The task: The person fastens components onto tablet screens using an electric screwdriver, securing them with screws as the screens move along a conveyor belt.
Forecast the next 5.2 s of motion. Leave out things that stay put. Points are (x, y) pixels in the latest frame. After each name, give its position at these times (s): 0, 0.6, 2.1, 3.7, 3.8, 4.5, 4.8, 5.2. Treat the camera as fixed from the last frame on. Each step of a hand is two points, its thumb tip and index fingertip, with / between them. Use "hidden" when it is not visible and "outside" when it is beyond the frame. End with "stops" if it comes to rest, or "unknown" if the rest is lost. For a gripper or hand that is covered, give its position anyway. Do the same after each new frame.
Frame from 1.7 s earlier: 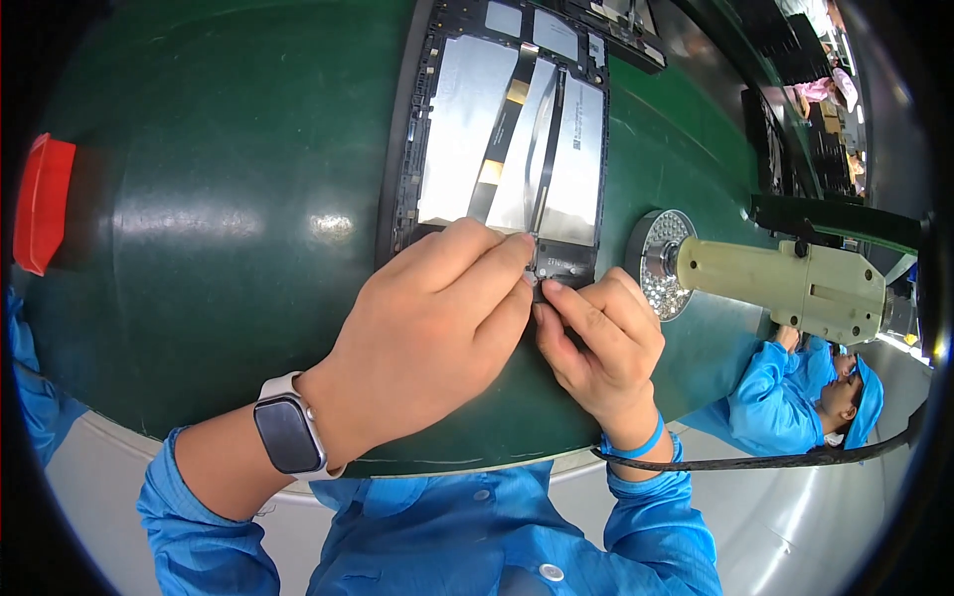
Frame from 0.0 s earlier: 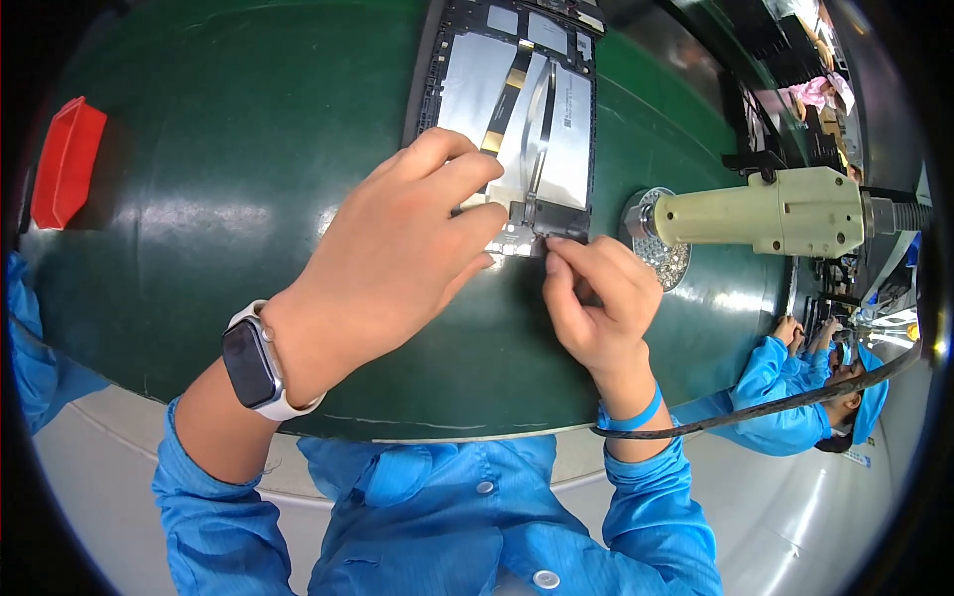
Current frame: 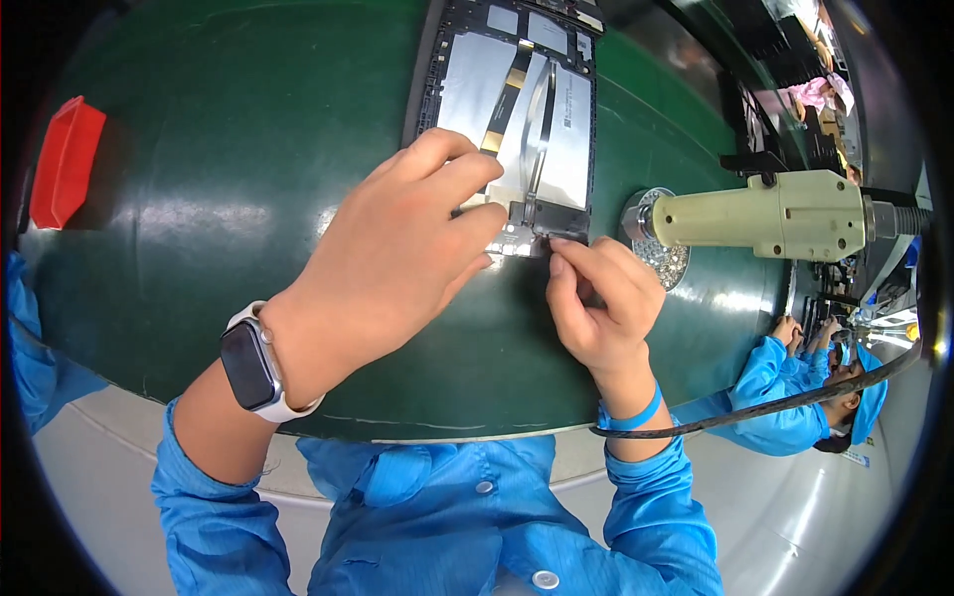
tablet screen assembly: (510, 119) (506, 119) (503, 146) (505, 148) (505, 149) (540, 176) (538, 168) (445, 153)
left hand: (472, 261)/(497, 218) (464, 256)/(495, 212) (463, 245)/(484, 211) (492, 256)/(515, 232) (489, 254)/(512, 231) (483, 252)/(510, 220) (415, 210)/(407, 131) (330, 271)/(306, 185)
right hand: (556, 259)/(556, 246) (548, 256)/(549, 243) (551, 218)/(559, 210) (540, 214)/(557, 214) (538, 215)/(556, 215) (549, 266)/(545, 247) (534, 256)/(556, 211) (532, 301)/(547, 266)

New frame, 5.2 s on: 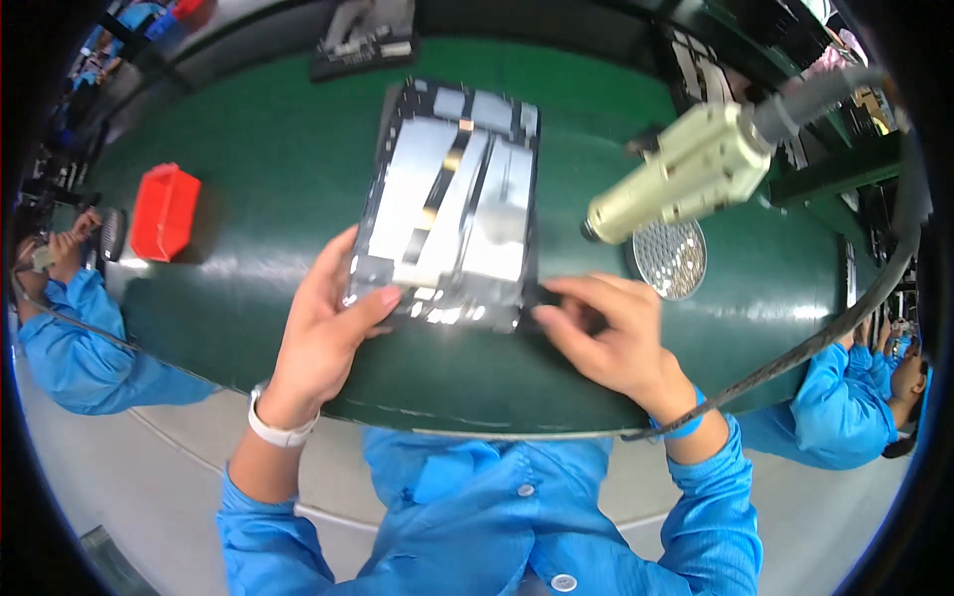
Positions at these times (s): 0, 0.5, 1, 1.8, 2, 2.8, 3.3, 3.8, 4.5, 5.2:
tablet screen assembly: (450, 201) (238, 44) (228, 73) stops
tablet screen assembly: (367, 33) (367, 33) (357, 23) (512, 184) (524, 184) (520, 185) stops
pale green electric screwdriver: (686, 171) (707, 205) (709, 227) (778, 232) (763, 224) (765, 220) (764, 231) (765, 231) (747, 236) (727, 221)
small black speaker module: hidden hidden hidden (565, 245) (565, 245) (563, 245) (575, 248) (579, 259) stops
left hand: (391, 290)/(374, 232) (202, 81)/(200, 77) (359, 48)/(314, 53) (452, 263)/(424, 204) (506, 276)/(501, 229) (563, 265)/(566, 248) (557, 263)/(567, 257) (561, 278)/(571, 267) (558, 289)/(569, 267) (535, 290)/(559, 270)
right hand: (554, 312)/(561, 281) (632, 210)/(644, 204) (641, 228)/(668, 187) (707, 202)/(720, 186) (705, 200)/(706, 186) (699, 201)/(705, 186) (687, 218)/(697, 188) (685, 217)/(690, 183) (648, 218)/(654, 183) (635, 212)/(633, 180)

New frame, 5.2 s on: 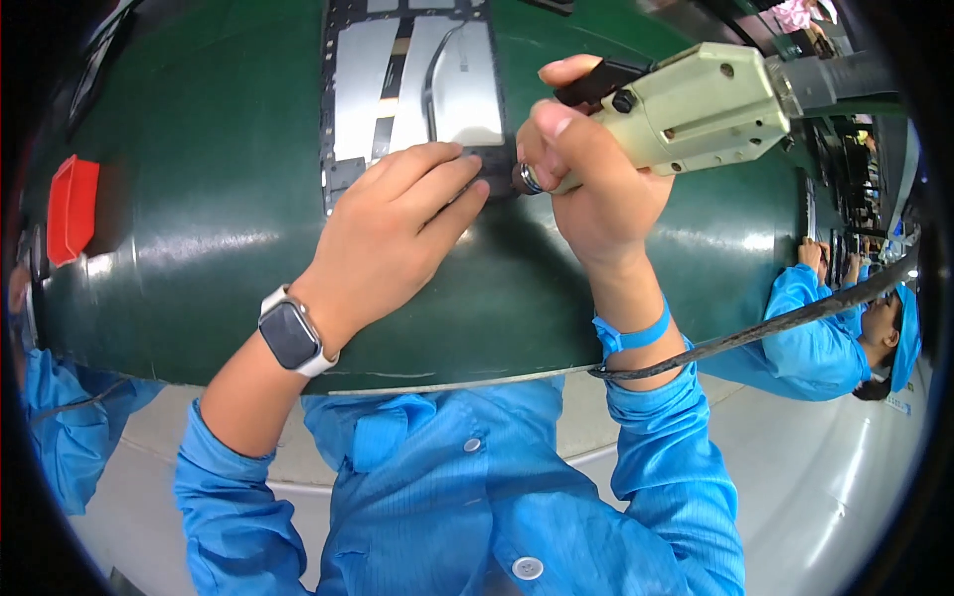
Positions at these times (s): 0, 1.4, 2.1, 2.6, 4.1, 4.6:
tablet screen assembly: (414, 98) (422, 87) (406, 82) (397, 89) (400, 87) (402, 76)
pale green electric screwdriver: (683, 116) (700, 95) (649, 89) (681, 117) (699, 133) (656, 89)
small black speaker module: (489, 168) (490, 164) (461, 166) (463, 158) stops
left hand: (449, 217)/(474, 189) (452, 213)/(476, 189) (452, 210)/(448, 167) (464, 204)/(463, 183) (464, 212)/(457, 196) (453, 200)/(454, 154)
right hand: (561, 104)/(556, 68) (612, 79)/(614, 60) (499, 98)/(487, 57) (557, 110)/(513, 27) (547, 128)/(509, 36) (516, 93)/(496, 46)

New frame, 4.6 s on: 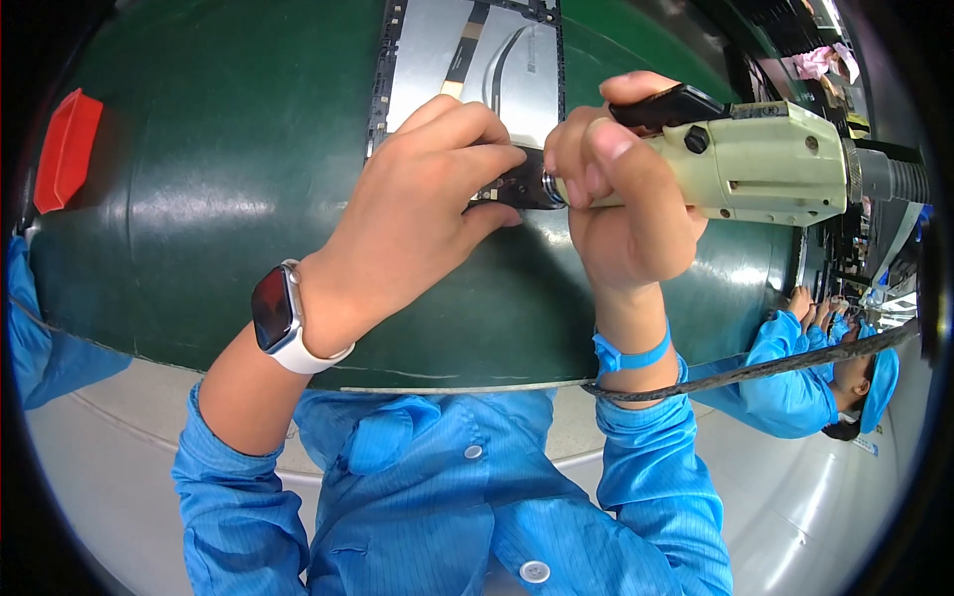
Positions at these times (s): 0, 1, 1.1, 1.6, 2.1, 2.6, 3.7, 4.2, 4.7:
tablet screen assembly: (471, 72) (487, 81) (484, 82) (491, 85) (504, 84) (502, 87) outside outside outside
pale green electric screwdriver: (738, 164) (769, 169) (762, 165) (775, 176) (777, 178) (775, 180) (769, 143) (723, 118) (715, 127)
left hand: (499, 211)/(513, 165) (481, 216)/(491, 186) (477, 212)/(486, 187) (469, 212)/(484, 188) (471, 210)/(483, 183) (455, 194)/(467, 167) (449, 11)/outside outside outside
right hand: (610, 129)/(597, 74) (688, 130)/(683, 87) (671, 127)/(675, 88) (654, 131)/(680, 100) (648, 128)/(677, 110) (657, 131)/(677, 104) (696, 106)/(697, 81) (655, 93)/(663, 74) (644, 92)/(671, 79)

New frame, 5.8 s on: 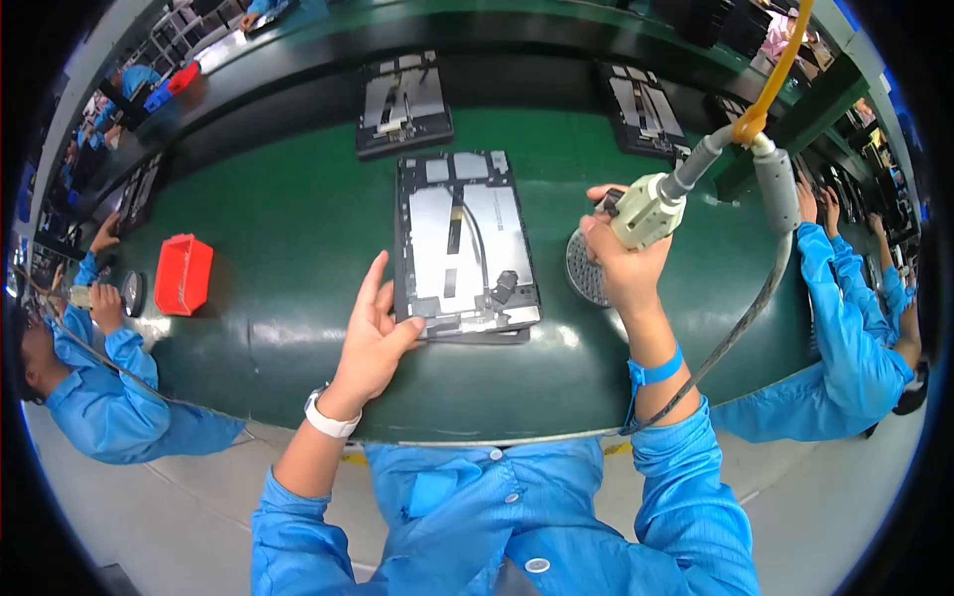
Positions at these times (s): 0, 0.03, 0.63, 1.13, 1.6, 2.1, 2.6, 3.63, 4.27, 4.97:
tablet screen assembly: (465, 243) (467, 242) (475, 252) (478, 248) (464, 256) (462, 257) (471, 256) (481, 252) (451, 263) (449, 262)
pale green electric screwdriver: (645, 212) (648, 211) (654, 215) (652, 217) (642, 253) (639, 261) (693, 205) (638, 185) (609, 250) (602, 257)
small black speaker module: (504, 286) (504, 286) (525, 296) (525, 300) (527, 299) (530, 301) (528, 300) (523, 301) (512, 300) hidden
left hand: (416, 309)/(386, 246) (430, 316)/(393, 247) (513, 315)/(519, 296) (513, 335)/(528, 316) (518, 337)/(522, 317) (516, 339)/(525, 316) (518, 337)/(524, 318) (514, 336)/(519, 320) (505, 340)/(507, 325) (506, 336)/(504, 326)
right hand: (586, 223)/(604, 198) (586, 223)/(605, 196) (590, 225)/(605, 194) (585, 231)/(597, 200) (567, 271)/(565, 233) (554, 282)/(561, 250) (634, 205)/(637, 183) (586, 200)/(589, 181) (531, 276)/(525, 231) (511, 285)/(509, 251)

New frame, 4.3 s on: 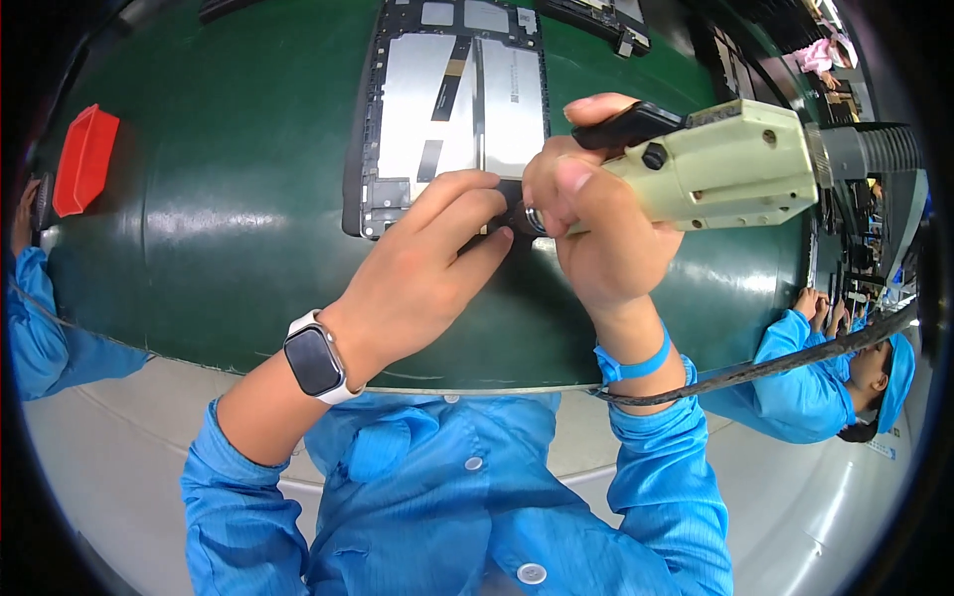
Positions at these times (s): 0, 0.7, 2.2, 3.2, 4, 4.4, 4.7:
pale green electric screwdriver: (704, 170) (693, 176) (751, 160) (756, 167) (759, 163) (752, 160) (746, 160)
left hand: (487, 251)/(496, 231) (492, 246)/(491, 232) (480, 242)/(490, 216) (480, 239)/(495, 212) (476, 243)/(498, 218) (469, 270)/(478, 253) (473, 262)/(481, 261)
right hand: (574, 169)/(575, 102) (536, 175)/(549, 122) (641, 133)/(654, 93) (651, 137)/(667, 97) (642, 135)/(662, 101) stops

